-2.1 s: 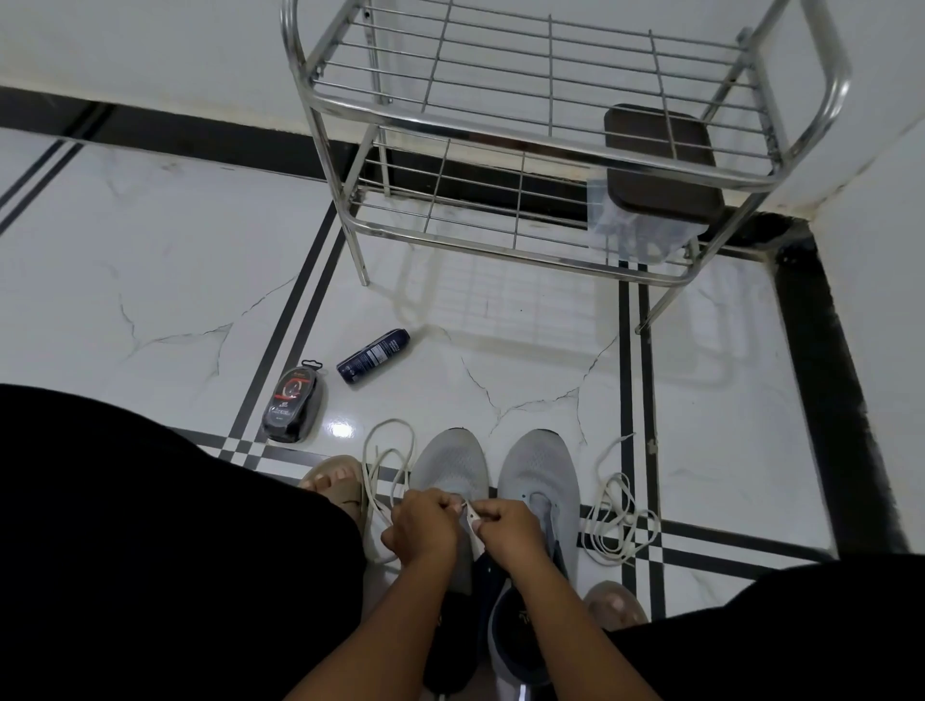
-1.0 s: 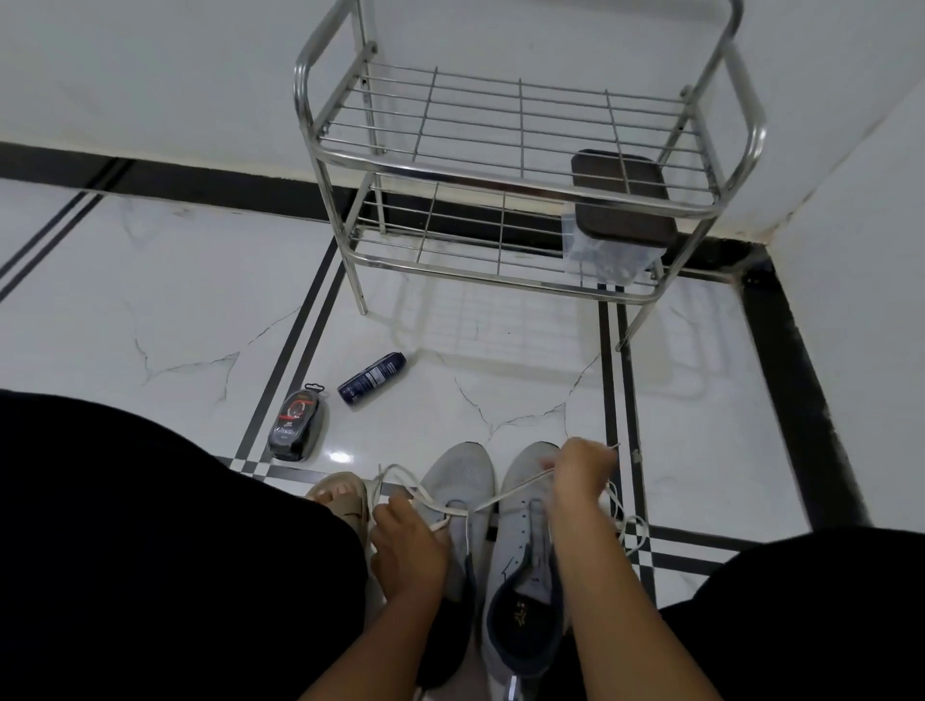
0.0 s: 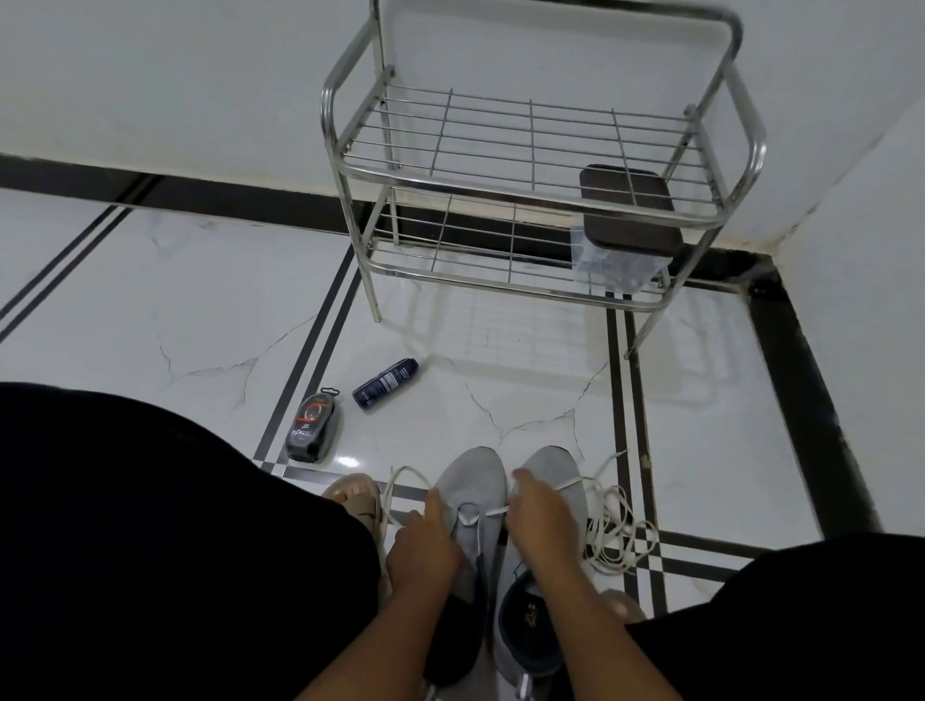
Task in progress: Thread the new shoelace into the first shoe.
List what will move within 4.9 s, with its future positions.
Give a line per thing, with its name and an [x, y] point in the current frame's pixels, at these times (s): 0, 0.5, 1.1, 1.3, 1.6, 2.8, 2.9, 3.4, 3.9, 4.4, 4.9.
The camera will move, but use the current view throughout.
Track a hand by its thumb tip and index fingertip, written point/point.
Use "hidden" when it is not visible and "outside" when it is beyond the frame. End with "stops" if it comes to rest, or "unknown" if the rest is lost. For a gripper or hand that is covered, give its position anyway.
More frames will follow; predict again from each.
white shoelace: [471, 516] [472, 512] [471, 513] [477, 514] [478, 533] [551, 284] [551, 279] [567, 264] [564, 264] [561, 265] [554, 270]
left hand: [452, 528]/[435, 487] [458, 521]/[451, 509] [446, 502]/[435, 501] [448, 480]/[440, 493] [475, 396]/[473, 414] outside outside outside outside outside outside
right hand: [526, 493]/[522, 470] [510, 504]/[509, 510] [499, 489]/[510, 492] [515, 456]/[498, 448] [533, 338]/[530, 333] outside outside outside outside outside outside

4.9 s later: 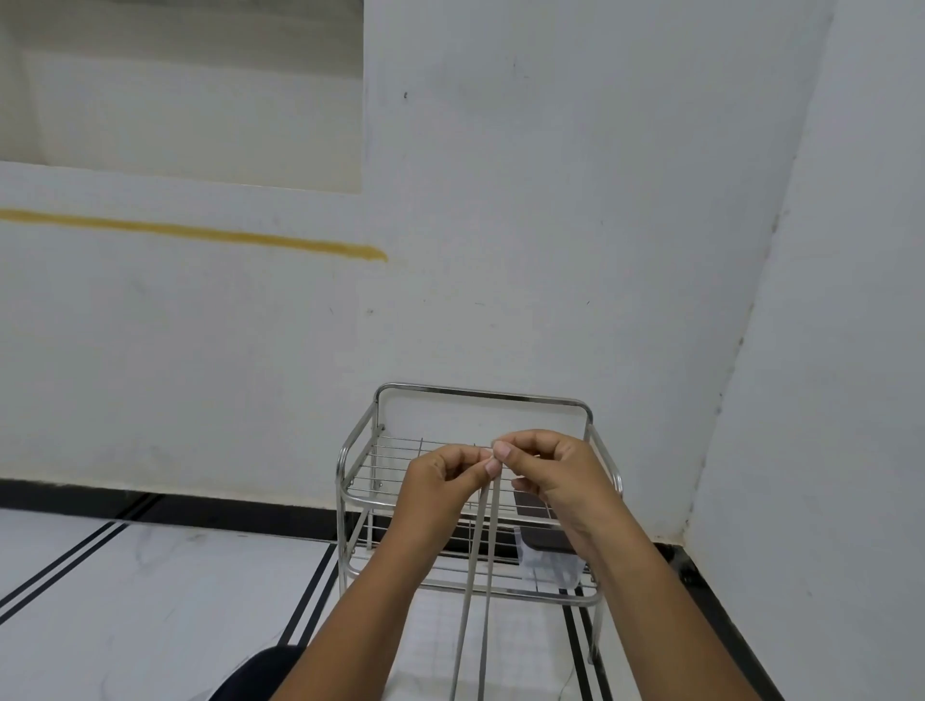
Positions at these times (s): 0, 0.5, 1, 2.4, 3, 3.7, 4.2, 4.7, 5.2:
white shoelace: [480, 578] outside outside outside outside outside outside outside outside
left hand: [497, 459]/[498, 457] [437, 551]/[438, 566] outside outside outside outside outside outside outside
right hand: [496, 445]/[493, 444] [514, 567]/[507, 576] outside outside outside outside outside outside outside

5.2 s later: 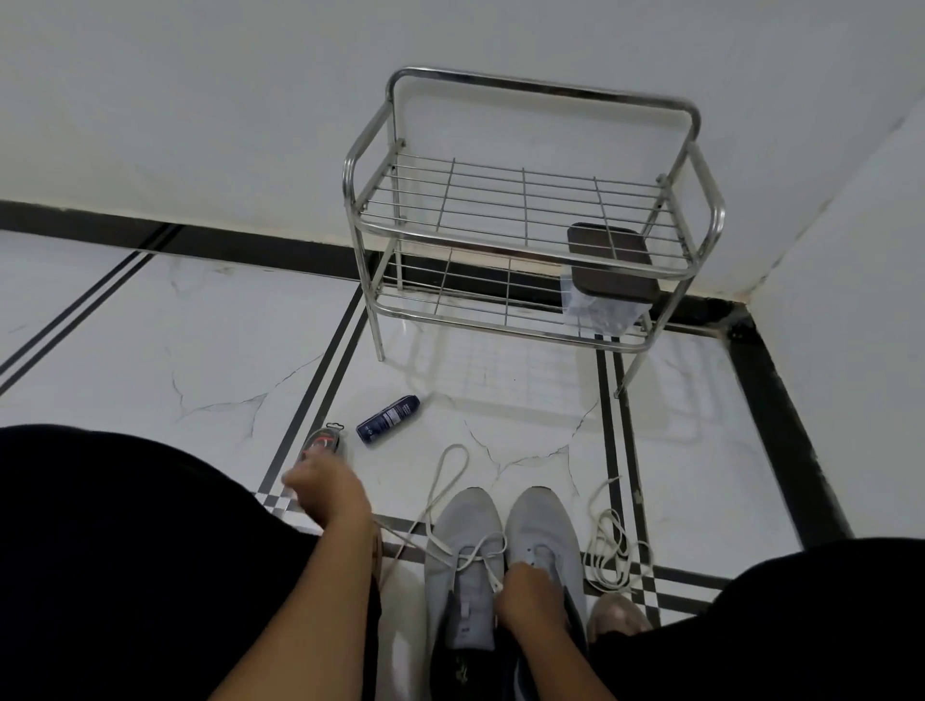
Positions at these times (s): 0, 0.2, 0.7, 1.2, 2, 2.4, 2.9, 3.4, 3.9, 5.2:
white shoelace: [460, 558] [466, 556] [470, 557] [465, 557] [466, 554] [468, 559] [460, 556] [461, 557] [470, 553] [427, 540]
left hand: [308, 466]/[307, 475] [436, 550]/[430, 553] [419, 540]/[417, 514] [388, 560]/[380, 554] [479, 511]/[470, 517] [498, 429]/[510, 430] [380, 439]/[385, 453] [462, 461]/[474, 458] [498, 489]/[493, 502] [475, 567]/[479, 568]
right hand: [507, 580]/[510, 572] [506, 585]/[503, 577] [519, 576]/[514, 571] [525, 574]/[520, 565] [505, 582]/[507, 579] [495, 448]/[488, 446] [548, 483]/[556, 493] [508, 490]/[502, 491] [520, 496]/[512, 490] [499, 578]/[493, 579]

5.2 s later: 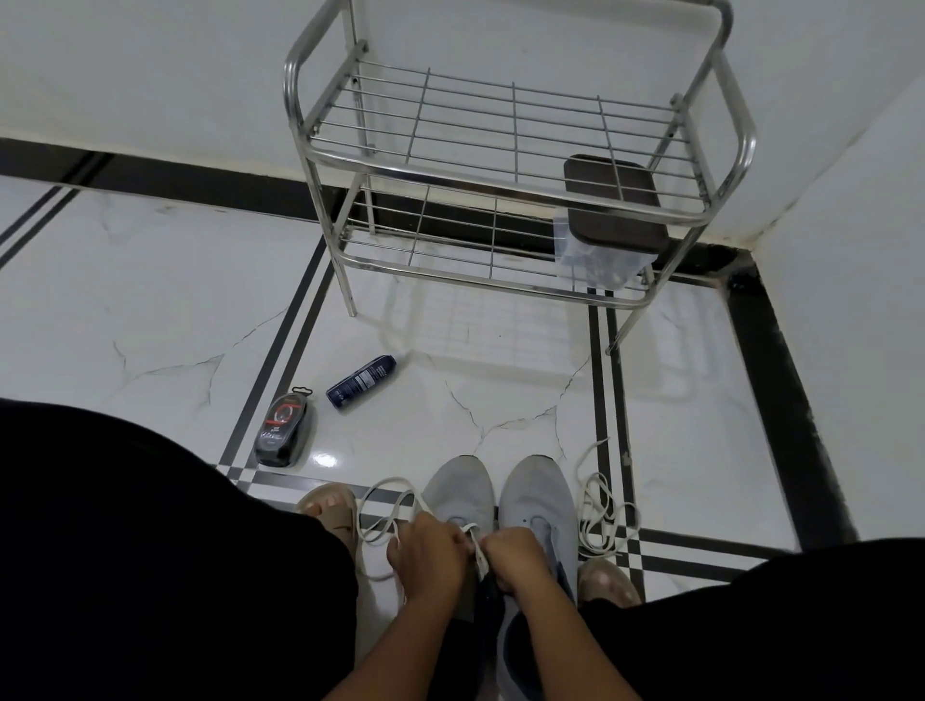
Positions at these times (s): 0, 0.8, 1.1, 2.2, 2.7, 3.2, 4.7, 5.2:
white shoelace: [405, 513] [451, 533] [452, 537] [450, 537] [430, 539] [440, 539] [436, 534] [444, 537]
gray sneaker: [460, 575] [450, 580] [446, 584] [445, 586] [440, 583] [444, 589] stops
left hand: [457, 540]/[460, 540] [438, 554]/[396, 534] [423, 562]/[393, 535] [428, 554]/[413, 539] [422, 555]/[420, 558] [417, 551]/[426, 552] [375, 539]/[357, 543] [405, 533]/[401, 530]
right hand: [481, 550]/[475, 551] [501, 488]/[498, 488] [604, 516]/[601, 515] [507, 471]/[496, 449] [452, 546]/[443, 547] [467, 526]/[467, 523] [487, 571]/[493, 563] [491, 569]/[490, 562]

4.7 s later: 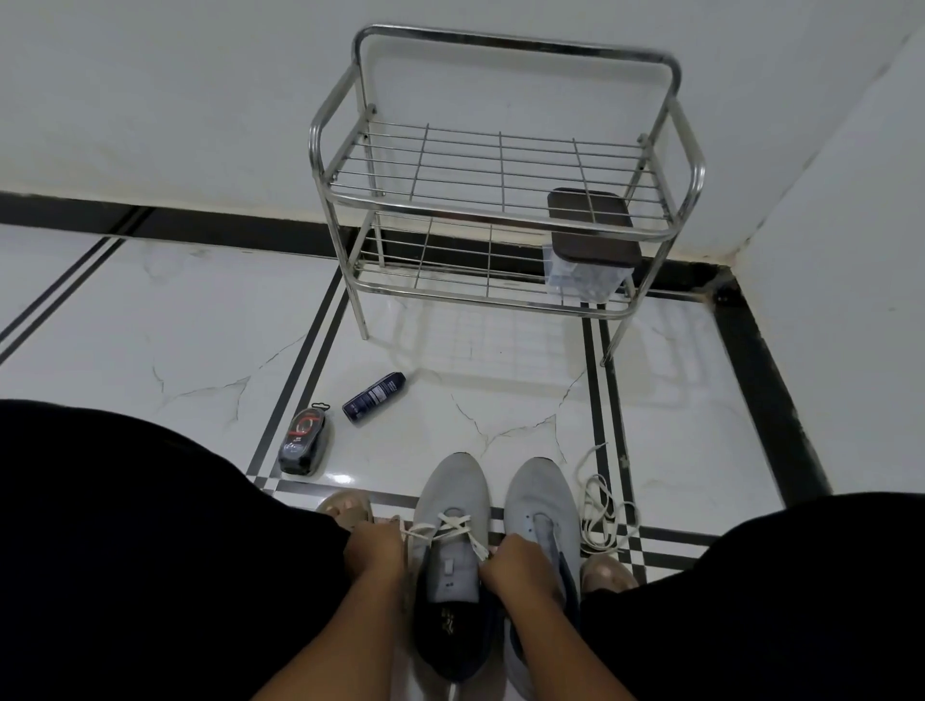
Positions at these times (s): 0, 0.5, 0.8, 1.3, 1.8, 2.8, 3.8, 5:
white shoelace: [445, 530] [453, 533] [448, 529] [447, 530] [446, 532] [453, 526] [453, 522] [461, 520]
left hand: [389, 534]/[373, 540] [417, 528]/[413, 528] [439, 508]/[431, 518] [463, 448]/[466, 446] [372, 456]/[365, 460] [466, 486]/[463, 498] [458, 540]/[453, 545] [426, 541]/[423, 543]
right hand: [493, 559]/[499, 554] [497, 558]/[496, 554] [480, 552]/[491, 549] [446, 470]/[442, 477] [540, 479]/[530, 476] [506, 482]/[495, 481] [485, 554]/[474, 559] [602, 494]/[614, 501]

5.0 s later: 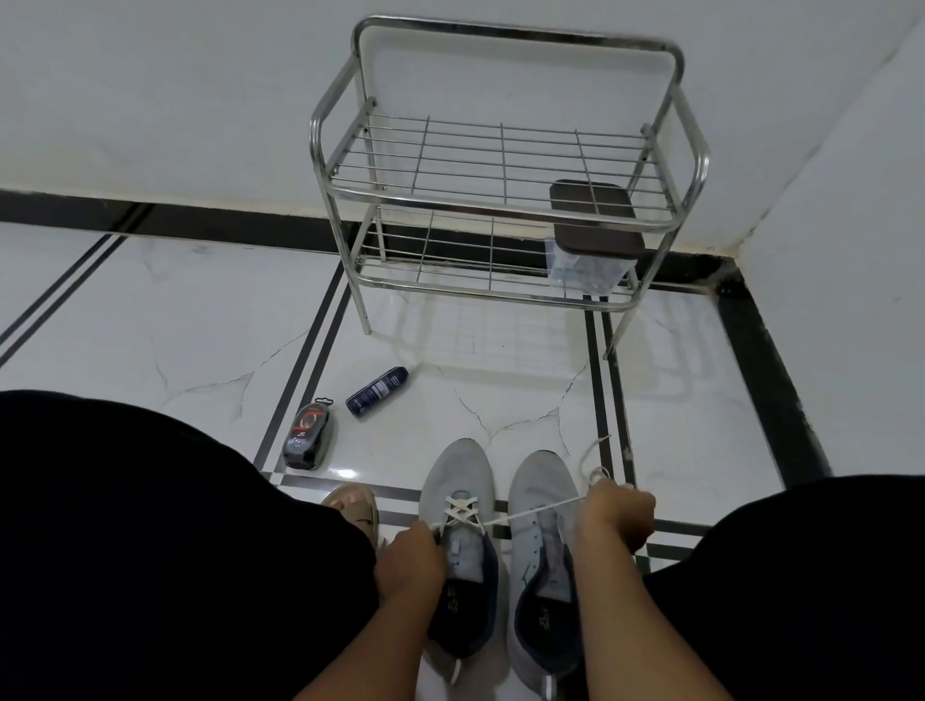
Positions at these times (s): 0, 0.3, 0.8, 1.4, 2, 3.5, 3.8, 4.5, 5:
left hand: [431, 534]/[428, 536] [433, 523]/[435, 527] [435, 509]/[414, 508] [422, 541]/[424, 542] [430, 547]/[430, 552] [412, 514]/[417, 520] [422, 509]/[401, 507] [441, 512]/[452, 520] [447, 430]/[477, 445]
right hand: [607, 486]/[618, 493] [488, 524]/[483, 524] [507, 486]/[518, 489] [469, 530]/[458, 534] [460, 533]/[452, 539] [503, 542]/[507, 539] [494, 542]/[501, 539] [492, 543]/[498, 544] [467, 467]/[457, 464]

